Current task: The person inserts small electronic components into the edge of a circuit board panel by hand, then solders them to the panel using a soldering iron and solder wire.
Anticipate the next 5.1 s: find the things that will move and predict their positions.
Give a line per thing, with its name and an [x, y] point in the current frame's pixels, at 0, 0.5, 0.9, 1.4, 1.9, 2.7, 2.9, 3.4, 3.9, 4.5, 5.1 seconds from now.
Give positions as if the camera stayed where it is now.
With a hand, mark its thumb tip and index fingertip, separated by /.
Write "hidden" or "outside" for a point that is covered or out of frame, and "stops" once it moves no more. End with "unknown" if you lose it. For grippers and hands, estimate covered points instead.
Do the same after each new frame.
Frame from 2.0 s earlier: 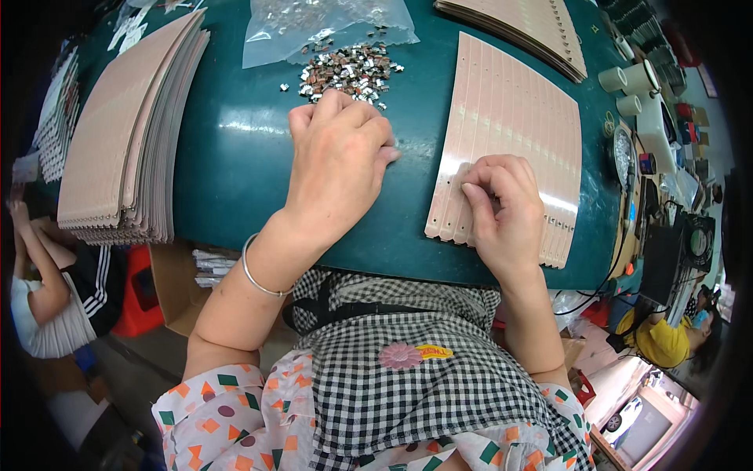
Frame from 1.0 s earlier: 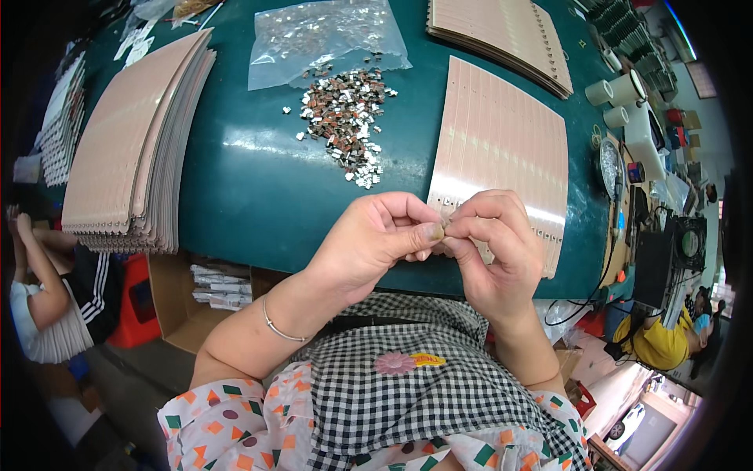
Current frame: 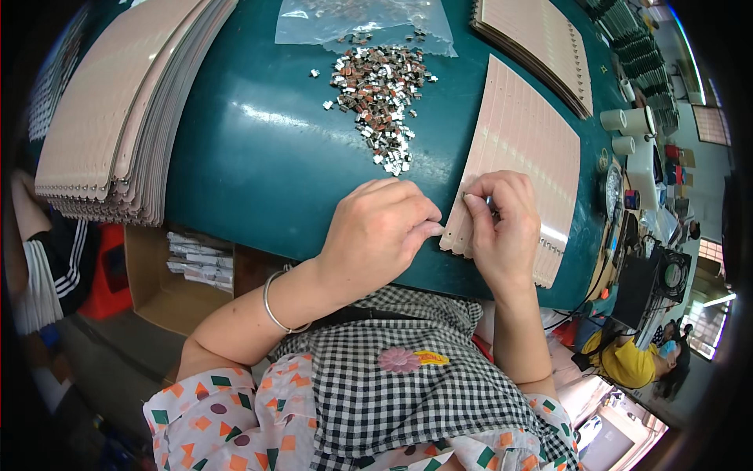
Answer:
left hand: [431, 225]/[429, 216] [435, 222]/[432, 214] [481, 212]/[479, 207] [558, 241]/[536, 258] [568, 265]/[548, 272] [537, 258]/[516, 264] [536, 263]/[515, 266] [507, 253]/[496, 253] [525, 267]/[503, 278] [503, 262]/[486, 267] [510, 280]/[499, 274]
right hand: [474, 199]/[478, 198] [471, 194]/[477, 188] [488, 235]/[495, 212] [561, 256]/[565, 245] [572, 272]/[575, 261] [554, 257]/[538, 254] [552, 263]/[536, 260] [529, 258]/[520, 255] [541, 273]/[526, 265] [515, 265]/[509, 261] [530, 281]/[519, 276]

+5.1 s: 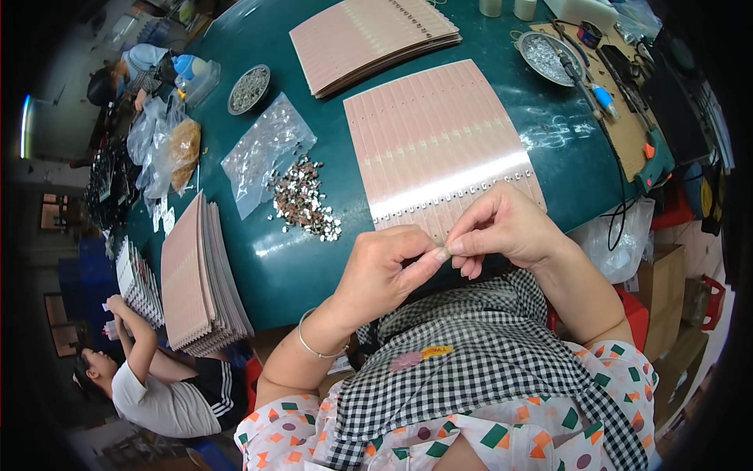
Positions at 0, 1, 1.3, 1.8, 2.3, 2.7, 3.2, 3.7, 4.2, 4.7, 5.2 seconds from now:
LED circuit board panel, pink back and white front: [438, 142] [438, 142] [438, 142] [438, 142] [438, 142] [438, 142] [438, 142] [435, 163] [433, 157] stops
left hand: [441, 256]/[431, 257] [438, 252]/[430, 258] [433, 248]/[427, 261] [432, 249]/[424, 257] [434, 248]/[430, 260] [403, 262]/[405, 263] [367, 253]/[368, 242] [338, 245]/[339, 245] [336, 228]/[326, 231] [326, 232]/[309, 229] [325, 238]/[300, 231]
right hand: [454, 246]/[448, 247] [444, 249]/[443, 250] [446, 240]/[441, 244] [440, 238]/[435, 241] [445, 241]/[441, 244] [498, 224]/[494, 228] [555, 183]/[549, 169] [575, 177]/[581, 162] [589, 155]/[597, 137] [587, 155]/[592, 136] [581, 173]/[588, 149]

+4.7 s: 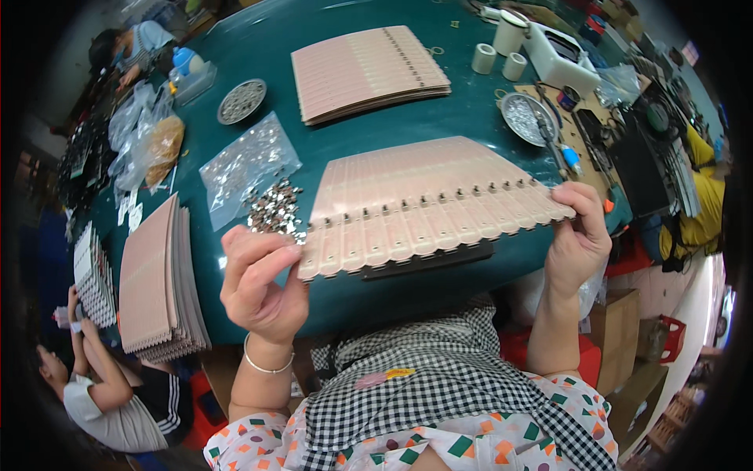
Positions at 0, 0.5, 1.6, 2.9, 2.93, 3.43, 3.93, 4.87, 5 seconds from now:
LED circuit board panel, pink back and white front: [416, 198] [421, 197] [529, 164] [442, 198] [443, 197] [434, 196] [420, 202] [415, 188] [413, 189]
dark flat metal bar: [428, 263] [428, 263] [428, 263] hidden hidden hidden [517, 314] [416, 213] [414, 214]
left hand: [309, 254]/[300, 249] [311, 260]/[289, 250] [480, 303]/[494, 311] [363, 275]/[366, 287] [362, 274]/[364, 286] [351, 281]/[353, 291] [367, 288]/[367, 297] [365, 274]/[361, 294] [368, 278]/[360, 298]
right hand: [551, 208]/[558, 192] [544, 223]/[554, 203] [568, 226]/[566, 262] [437, 294]/[442, 278] [435, 292]/[438, 276] [432, 279]/[428, 253] [535, 325]/[539, 300] [437, 215]/[434, 197] [435, 219]/[432, 200]

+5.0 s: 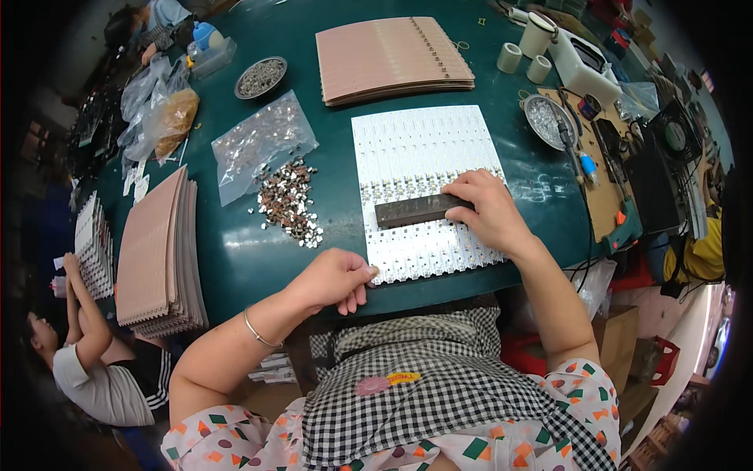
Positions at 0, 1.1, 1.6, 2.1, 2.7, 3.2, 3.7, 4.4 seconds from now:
dark flat metal bar: [428, 208] [444, 209] stops
thin solder wire: hidden hidden hidden hidden [594, 325] [418, 338] [451, 299] [485, 273]
left hand: [376, 269]/[366, 289] [419, 343]/[427, 325] [441, 316]/[438, 297] [448, 346]/[463, 334] [352, 350]/[367, 347] [208, 247]/[216, 247] [453, 316]/[458, 288] [471, 270]/[470, 270]

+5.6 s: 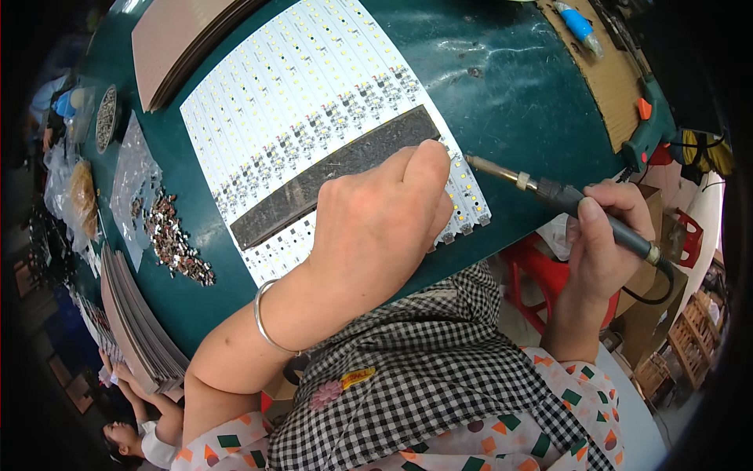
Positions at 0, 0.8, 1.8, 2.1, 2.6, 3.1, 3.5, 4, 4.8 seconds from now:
soldering iron: [571, 200] [559, 199] [547, 204] [558, 201] [537, 211] [528, 217] [556, 211] [514, 223] [538, 221]
thin solder wire: [455, 157] hidden [437, 162] [429, 169] [415, 182] [415, 178] [402, 194] [396, 192] [386, 196]
left hand: [428, 186]/[432, 177] [432, 182]/[437, 171] [419, 194]/[419, 190] [414, 197]/[415, 192] [388, 197]/[388, 199] [395, 194]/[396, 195] [378, 199]/[377, 205] [378, 207]/[377, 206] [367, 213]/[364, 212]
right hand: [581, 202]/[592, 189] [568, 208]/[581, 194] [554, 215]/[571, 194] [569, 215]/[585, 196] [545, 223]/[562, 203] [535, 230]/[557, 211] [581, 225]/[593, 206] [522, 234]/[543, 217] [565, 238]/[578, 218]

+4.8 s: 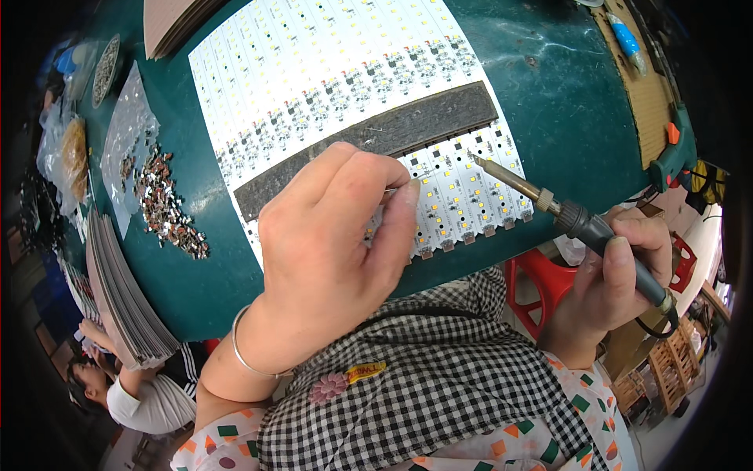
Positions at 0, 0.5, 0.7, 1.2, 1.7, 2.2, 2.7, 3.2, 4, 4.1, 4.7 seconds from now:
soldering iron: [579, 223] [549, 225] [593, 216] [543, 234] [531, 232] [542, 231] [542, 229] [617, 145] [521, 233] [518, 234] [508, 241]
thin solder wire: [427, 173] [435, 166] [426, 178] [411, 180] [416, 176] [411, 186] [420, 179] [401, 197] [396, 190] [396, 190] [397, 183]
left hand: [402, 189]/[402, 188] [413, 185]/[416, 181] [403, 190]/[401, 192] [382, 201]/[386, 199] [390, 198]/[395, 193] [392, 199]/[390, 196] [385, 205]/[387, 199] [377, 214]/[372, 211] [366, 210]/[367, 204] [369, 210]/[370, 204] [375, 202]/[376, 196]
right hand: [606, 244]/[616, 226] [563, 240]/[584, 224] [622, 241]/[627, 225] [555, 251]/[583, 242] [535, 252]/[565, 240] [552, 254]/[582, 242] [554, 246]/[579, 238] [653, 179]/[658, 176] [533, 261]/[560, 245] [530, 259]/[557, 244] [510, 276]/[548, 253]

